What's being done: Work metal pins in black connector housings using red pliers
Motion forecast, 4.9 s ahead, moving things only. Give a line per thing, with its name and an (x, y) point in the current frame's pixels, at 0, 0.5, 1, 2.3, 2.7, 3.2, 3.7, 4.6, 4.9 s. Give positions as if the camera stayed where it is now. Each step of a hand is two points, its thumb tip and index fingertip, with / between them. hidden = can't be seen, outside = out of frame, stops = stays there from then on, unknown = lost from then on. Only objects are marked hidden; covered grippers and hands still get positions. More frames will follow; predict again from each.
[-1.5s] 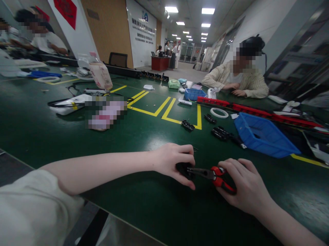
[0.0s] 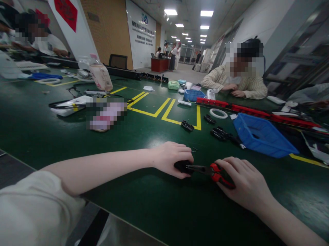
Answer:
red-handled needle-nose pliers: (214, 172) (215, 168) (219, 171) (212, 177) (214, 177) (213, 177) (202, 155) stops
black connector housing: (183, 167) (184, 168) (190, 173) (190, 178) (192, 179) (191, 177) (182, 151) stops
left hand: (188, 176)/(189, 166) (189, 179)/(187, 166) (198, 192)/(195, 176) (200, 194)/(193, 176) (200, 192)/(198, 176) (201, 196)/(189, 178) (193, 158)/(187, 156) (193, 160)/(187, 158) (192, 161)/(187, 158)
right hand: (220, 175)/(216, 163) (221, 172)/(212, 157) (218, 173)/(215, 166) (214, 177)/(212, 176) (215, 177)/(212, 174) (215, 176)/(213, 175) (204, 158)/(205, 157) (206, 159)/(206, 155) (198, 159)/(202, 155)

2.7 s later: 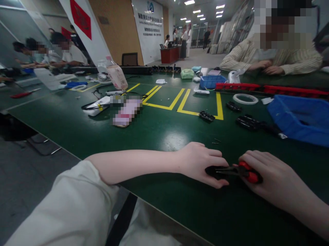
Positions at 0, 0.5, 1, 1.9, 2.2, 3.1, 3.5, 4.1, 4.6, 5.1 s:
red-handled needle-nose pliers: (244, 172) (243, 171) (227, 147) (230, 147) (228, 149) (226, 149) (227, 148) (228, 147) (229, 146) (231, 147)
black connector housing: (216, 172) (215, 170) (203, 143) (204, 144) (203, 145) (204, 145) (204, 144) (208, 144) (205, 142) (202, 141)
left hand: (227, 186)/(224, 169) (229, 190)/(213, 171) (217, 151)/(210, 148) (216, 152)/(209, 150) (215, 154)/(209, 151) (214, 155)/(209, 147) (212, 154)/(208, 144) (211, 151)/(217, 135) (210, 149)/(217, 132) (211, 148)/(210, 135)
right hand: (244, 171)/(241, 168) (245, 170)/(243, 168) (229, 150)/(231, 150) (232, 151)/(232, 147) (222, 151)/(227, 147) (223, 151)/(226, 145) (222, 150)/(226, 143) unknown

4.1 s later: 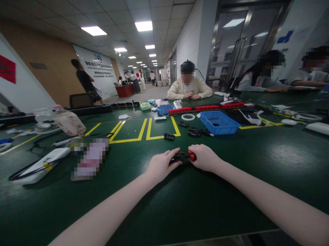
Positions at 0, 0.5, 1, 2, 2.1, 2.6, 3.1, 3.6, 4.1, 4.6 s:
left hand: (180, 163)/(179, 149) (178, 162)/(178, 147) (178, 161)/(174, 151) (180, 163)/(175, 155) (180, 163)/(174, 155) (179, 162)/(174, 156) (179, 164)/(174, 161) (180, 164)/(173, 157) (180, 164)/(180, 150) (180, 165)/(181, 147)

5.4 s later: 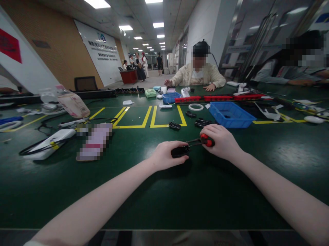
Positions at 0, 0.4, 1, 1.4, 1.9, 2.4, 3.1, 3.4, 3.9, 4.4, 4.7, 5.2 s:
red-handled needle-nose pliers: (204, 140) (204, 141) (203, 144) (202, 148) (201, 150) (202, 143) (198, 148) (197, 148) stops
black connector housing: (179, 152) (181, 155) (182, 157) (181, 159) (182, 155) (187, 143) (185, 148) (183, 149) (182, 149) (182, 151) stops
left hand: (187, 159)/(189, 146) (190, 165)/(192, 151) (191, 168)/(190, 161) (191, 172)/(189, 162) (191, 164)/(190, 154) (187, 143)/(183, 134) (194, 161)/(188, 138) (192, 160)/(183, 135) (190, 157)/(185, 136) (189, 159)/(190, 140) (188, 161)/(193, 147) (191, 157)/(188, 149)
right hand: (204, 141)/(201, 137) (208, 138)/(197, 131) (203, 142)/(200, 140) (200, 147)/(200, 146) (199, 148)/(200, 148) (201, 143)/(202, 143) (198, 148)/(199, 147) (197, 149)/(198, 148) (194, 152)/(195, 150) (196, 151)/(195, 149) stops

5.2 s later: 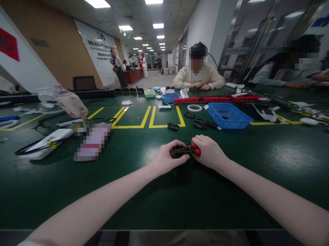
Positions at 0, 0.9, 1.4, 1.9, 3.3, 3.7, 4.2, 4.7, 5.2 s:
left hand: (189, 158)/(186, 150) (186, 156)/(185, 153) (185, 158)/(184, 138) (185, 159)/(188, 144) (188, 161)/(190, 148) (189, 161)/(190, 148) (188, 160)/(188, 145) (187, 158)/(188, 147) (188, 157)/(188, 149)
right hand: (194, 149)/(193, 149) (193, 152)/(194, 152) (194, 152)/(193, 151) (196, 151)/(188, 146) (195, 152)/(190, 149) (195, 151)/(191, 150) (196, 151)/(188, 147) (188, 154)/(184, 141) (200, 160)/(194, 141)

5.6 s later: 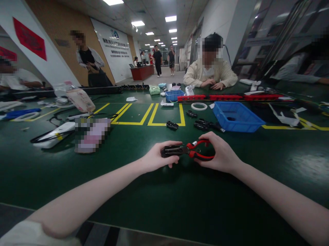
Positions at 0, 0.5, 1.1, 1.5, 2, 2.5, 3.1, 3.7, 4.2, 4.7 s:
red-handled needle-nose pliers: (191, 150) (193, 150) (193, 153) (193, 154) (194, 156) (194, 157) (194, 153) stops
black connector housing: (170, 151) (170, 151) (170, 153) (170, 154) (171, 158) (170, 158) (170, 156) stops
left hand: (179, 160)/(183, 144) (179, 159)/(184, 147) (178, 162)/(184, 152) (178, 167)/(181, 149) (177, 172)/(181, 157) (176, 173)/(181, 160) (177, 168)/(181, 157) (177, 168)/(182, 155) (176, 166)/(184, 151) (176, 167)/(183, 150)
right hand: (197, 158)/(198, 141) (197, 158)/(196, 142) (198, 161)/(196, 147) stops

